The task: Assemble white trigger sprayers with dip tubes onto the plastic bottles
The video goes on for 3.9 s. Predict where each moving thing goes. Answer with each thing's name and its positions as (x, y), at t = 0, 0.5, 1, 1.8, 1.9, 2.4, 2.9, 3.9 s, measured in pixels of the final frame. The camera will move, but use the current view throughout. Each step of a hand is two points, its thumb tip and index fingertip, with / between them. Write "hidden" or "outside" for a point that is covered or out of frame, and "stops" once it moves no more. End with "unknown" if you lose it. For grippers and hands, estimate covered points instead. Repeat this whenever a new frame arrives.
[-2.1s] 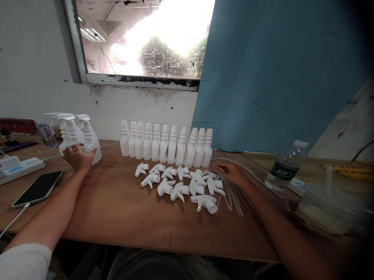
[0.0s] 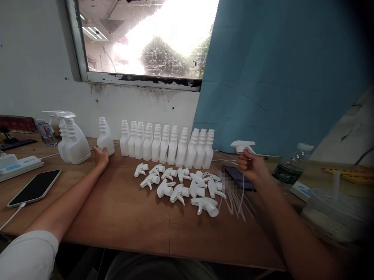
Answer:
white plastic bottle: (105, 138) (114, 138) stops
white trigger sprayer head: (243, 145) (230, 155) (226, 153) (165, 183) (162, 185) (154, 183) (157, 181) (152, 191)
small screwdriver: hidden hidden hidden (184, 189) (188, 188) (187, 189) (180, 197) (188, 195)
translucent dip tube: (243, 187) (233, 192) hidden hidden hidden hidden hidden hidden
left hand: (106, 147)/(100, 146) (116, 149)/(110, 146) unknown
right hand: (240, 149)/(246, 154) (229, 158)/(232, 161) (227, 156)/(228, 155) (172, 186)/(163, 176) (175, 186)/(168, 171) (175, 186)/(174, 185) (174, 194)/(172, 196) (174, 194)/(166, 188)

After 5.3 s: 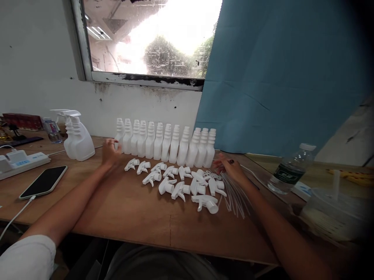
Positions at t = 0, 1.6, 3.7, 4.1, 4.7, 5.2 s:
white plastic bottle: (83, 142) (179, 162) (112, 135) stops
white trigger sprayer head: (72, 114) (219, 163) (243, 143) (237, 146) (209, 150) (163, 167)
small screwdriver: (227, 161) hidden hidden hidden hidden (204, 173)
translucent dip tube: hidden hidden (229, 185) (240, 187) hidden hidden
left hand: (121, 146)/(119, 144) (163, 175)/(166, 169) (113, 147)/(109, 142) (112, 150)/(110, 145) (166, 166)/(167, 159) (162, 160)/(164, 165)
right hand: (218, 154)/(215, 164) (204, 162)/(205, 161) (239, 147)/(237, 152) (231, 151)/(237, 158) (210, 158)/(211, 152) (195, 162)/(184, 167)

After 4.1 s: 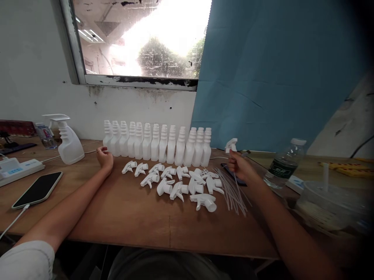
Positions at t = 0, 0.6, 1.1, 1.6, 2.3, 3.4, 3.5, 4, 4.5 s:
white plastic bottle: (70, 145) (70, 145) (70, 145) (70, 145) (70, 145) (70, 145) (70, 145) (70, 143) (92, 146)
white trigger sprayer head: (231, 145) (205, 150) (159, 169) (161, 172) (162, 179) hidden hidden (123, 165) (123, 165)
white trigger sprayer head: (57, 118) (57, 118) (57, 118) (57, 118) (57, 118) (57, 118) (57, 118) (59, 119) (98, 132)
small screwdriver: hidden hidden (200, 173) (191, 183) (193, 186) (230, 161) (230, 161) (232, 160) (230, 162)
left hand: (108, 154)/(106, 149) (163, 167)/(164, 160) (159, 162)/(161, 167) (164, 166)/(159, 168) (167, 168)/(167, 175) unknown
right hand: (227, 150)/(233, 156) (207, 158)/(207, 151) (192, 163)/(181, 168) (178, 178)/(177, 180) (177, 180)/(176, 181) (215, 155)/(212, 163) (216, 155)/(214, 163) (220, 153)/(216, 160) (216, 157)/(215, 161)

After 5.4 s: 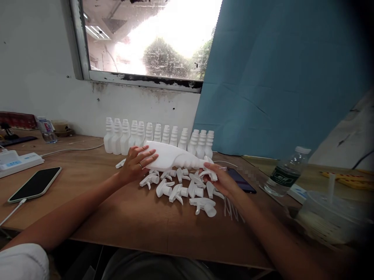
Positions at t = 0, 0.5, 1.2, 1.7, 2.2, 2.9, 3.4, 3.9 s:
white plastic bottle: (167, 157) (167, 157) (146, 168) (80, 134) (101, 136) stops
white trigger sprayer head: (209, 169) (209, 171) (197, 177) (222, 161) (216, 165) (185, 184) (159, 172) (167, 191)
small screwdriver: hidden hidden hidden (235, 168) (228, 172) (193, 190) (192, 198) (192, 205)
translucent dip tube: hidden hidden hidden (186, 133) (179, 137) (169, 139) (194, 129) hidden
left hand: (150, 162)/(158, 156) (151, 162)/(159, 156) (136, 147)/(135, 153) (88, 138)/(83, 144) (105, 140)/(99, 145) (186, 210)/(186, 177) (166, 175)/(167, 172) unknown
right hand: (204, 163)/(201, 166) (206, 162)/(201, 169) (200, 179)/(193, 170) (216, 162)/(219, 154) (210, 166)/(213, 158) (179, 186)/(181, 172) (180, 191)/(176, 176) (176, 192)/(180, 192)

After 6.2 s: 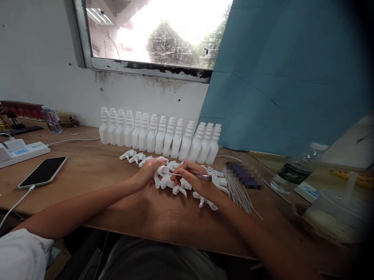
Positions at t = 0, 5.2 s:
white trigger sprayer head: (162, 175) (139, 188)
small screwdriver: (196, 176) (252, 197)
left hand: (168, 159)/(163, 170) (148, 181)/(139, 178)
right hand: (179, 171)/(178, 177) (216, 174)/(214, 172)

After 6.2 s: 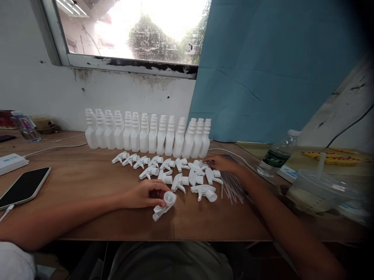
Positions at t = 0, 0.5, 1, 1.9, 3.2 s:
left hand: (167, 206)/(172, 195) (164, 220)/(173, 192) (166, 211)/(173, 192) (169, 212)/(170, 202) (167, 212)/(169, 203)

